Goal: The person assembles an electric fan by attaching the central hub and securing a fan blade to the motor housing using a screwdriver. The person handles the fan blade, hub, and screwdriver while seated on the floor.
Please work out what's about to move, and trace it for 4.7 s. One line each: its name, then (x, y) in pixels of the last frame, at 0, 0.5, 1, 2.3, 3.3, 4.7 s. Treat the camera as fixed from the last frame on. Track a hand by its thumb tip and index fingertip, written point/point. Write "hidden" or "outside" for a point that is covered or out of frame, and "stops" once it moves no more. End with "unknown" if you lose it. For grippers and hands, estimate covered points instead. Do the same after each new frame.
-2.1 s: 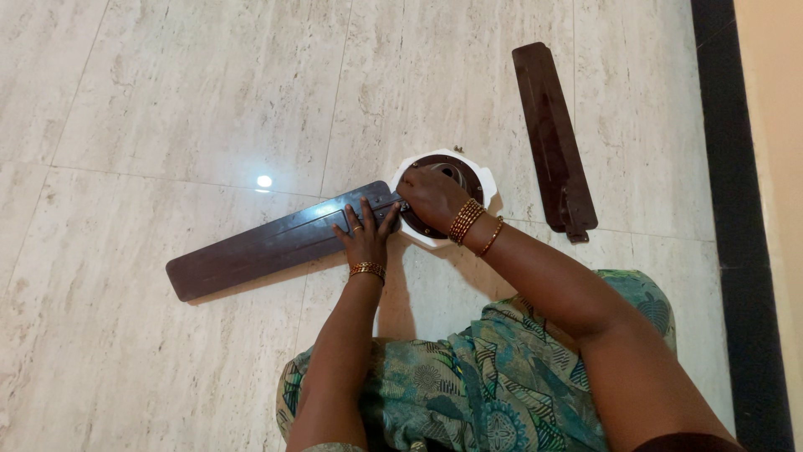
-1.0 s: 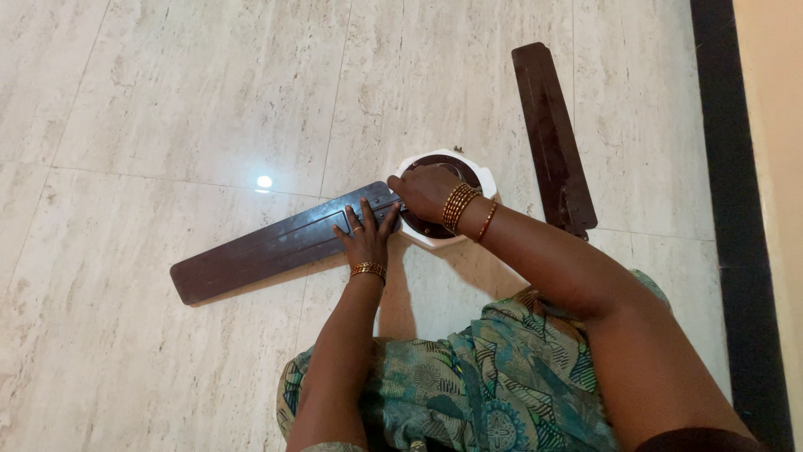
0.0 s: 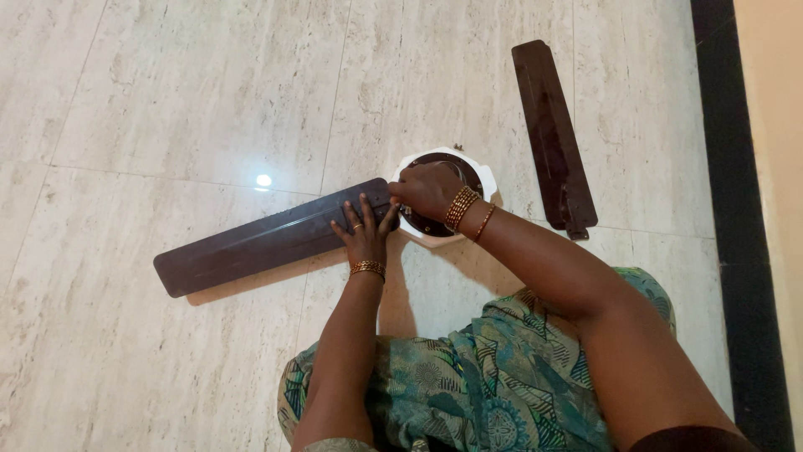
dark brown fan blade: (276, 239) (281, 239) (281, 222) stops
yellow-handled screwdriver: (400, 200) (443, 247) (427, 276) hidden hidden (439, 205)
small metal screw: hidden (393, 268) (381, 265) (405, 201) (398, 191) (398, 191)
left hand: (379, 231)/(395, 200) (380, 230)/(394, 199) (371, 227)/(392, 196) (373, 229)/(391, 198) (374, 231)/(392, 200) (373, 219)/(367, 196)
right hand: (396, 201)/(405, 195) (412, 231)/(431, 224) (389, 284)/(383, 277) (410, 213)/(410, 207) (401, 202)/(402, 200) (435, 208)/(429, 202)

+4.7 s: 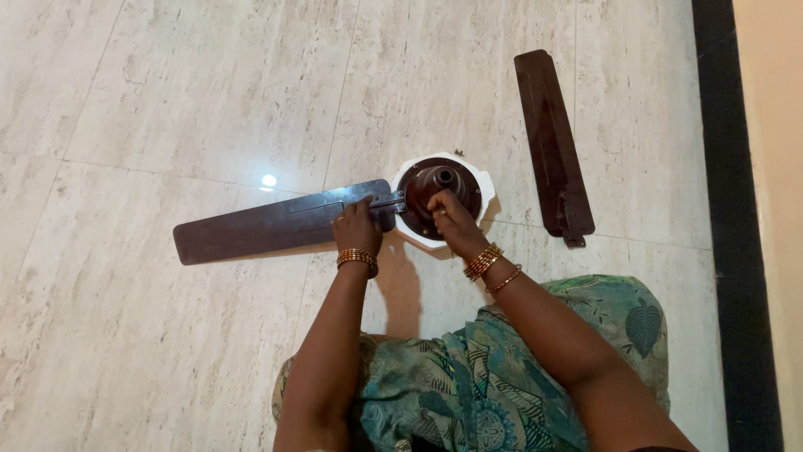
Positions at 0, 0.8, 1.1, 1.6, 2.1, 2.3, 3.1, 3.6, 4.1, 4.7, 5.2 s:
yellow-handled screwdriver: (440, 211) (402, 198) (400, 198) (400, 202) (400, 200) (400, 200) (400, 198) (406, 198) stops
left hand: (374, 223)/(369, 200) (400, 205)/(397, 196) (400, 205)/(398, 194) (402, 204)/(398, 194) (401, 209)/(395, 198) (397, 211)/(396, 202) (399, 207)/(396, 198) (400, 207)/(399, 195) (402, 207)/(396, 198) stops
right hand: (436, 214)/(431, 208) (396, 196)/(396, 186) (396, 197)/(395, 188) (397, 199)/(392, 189) (402, 203)/(386, 185) (396, 207)/(379, 186) (401, 206)/(385, 185) (408, 194)/(398, 178) (411, 201)/(394, 184) stops

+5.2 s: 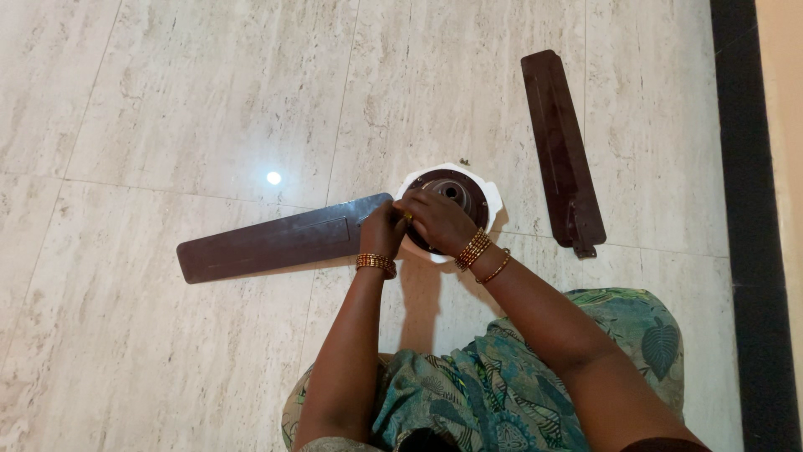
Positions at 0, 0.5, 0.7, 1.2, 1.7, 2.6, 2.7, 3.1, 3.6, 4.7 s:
right hand: (413, 219)/(397, 203) (409, 215)/(399, 202) (407, 218)/(397, 202) (413, 220)/(401, 210) (404, 215)/(406, 201) (400, 210)/(416, 202) (395, 212)/(417, 200) (406, 211)/(405, 199) (400, 214)/(413, 201) (393, 211)/(411, 203)

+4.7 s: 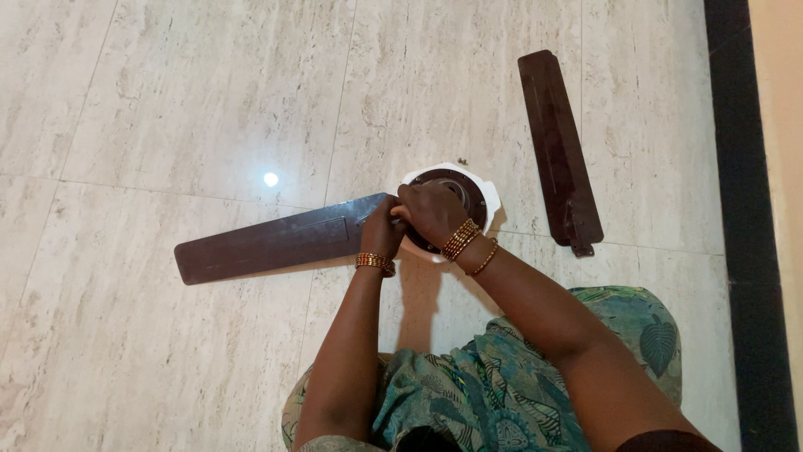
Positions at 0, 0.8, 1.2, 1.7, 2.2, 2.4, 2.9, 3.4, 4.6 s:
dark brown fan blade: (285, 239) (289, 238) (284, 247) (263, 248) stops
left hand: (407, 219)/(402, 206) (368, 259)/(340, 196) (353, 268)/(347, 201) stops
right hand: (393, 210)/(410, 202) (410, 205)/(407, 201) (410, 216)/(407, 204) (410, 215)/(410, 212) (392, 215)/(413, 206) (393, 213)/(399, 204) (402, 224)/(403, 216) (393, 217)/(406, 208) (400, 222)/(403, 216)

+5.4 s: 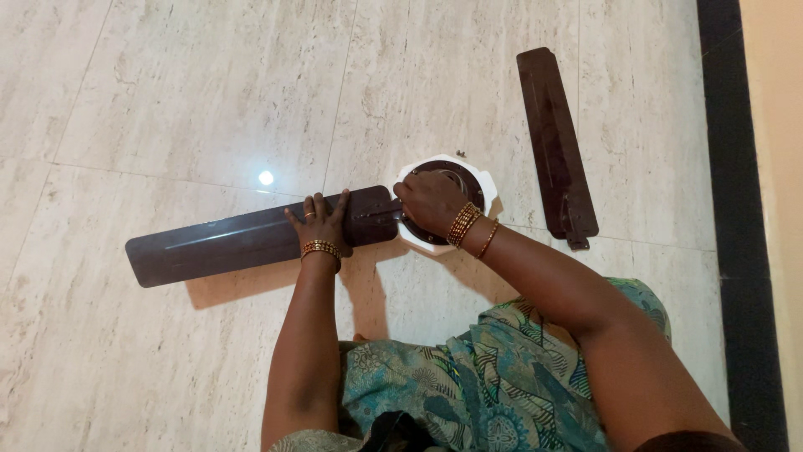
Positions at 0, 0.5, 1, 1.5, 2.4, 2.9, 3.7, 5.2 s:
right hand: (398, 204)/(403, 196) (403, 206)/(416, 203) (391, 214)/(402, 205) (397, 224)/(406, 214) (416, 208)/(412, 204) (401, 204)/(413, 199) (413, 208)/(421, 207) (414, 214)/(417, 212)

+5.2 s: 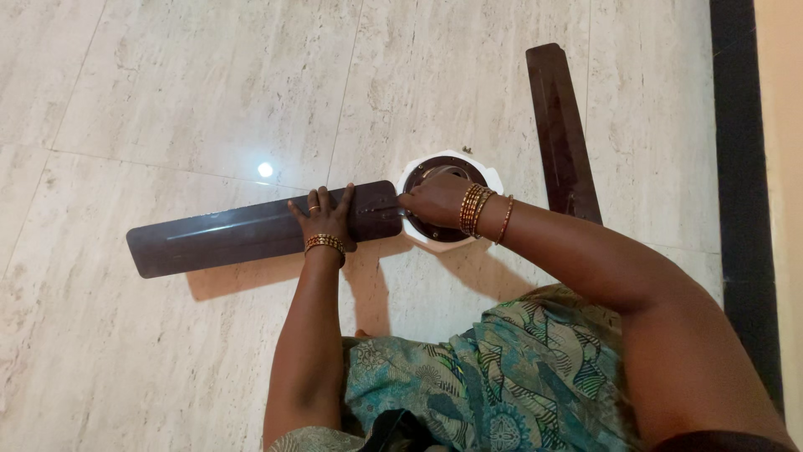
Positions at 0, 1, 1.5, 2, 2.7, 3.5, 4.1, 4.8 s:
right hand: (416, 208)/(419, 206) (411, 212)/(414, 207) (400, 202)/(408, 198) (417, 208)/(410, 206) (406, 210)/(413, 204) stops

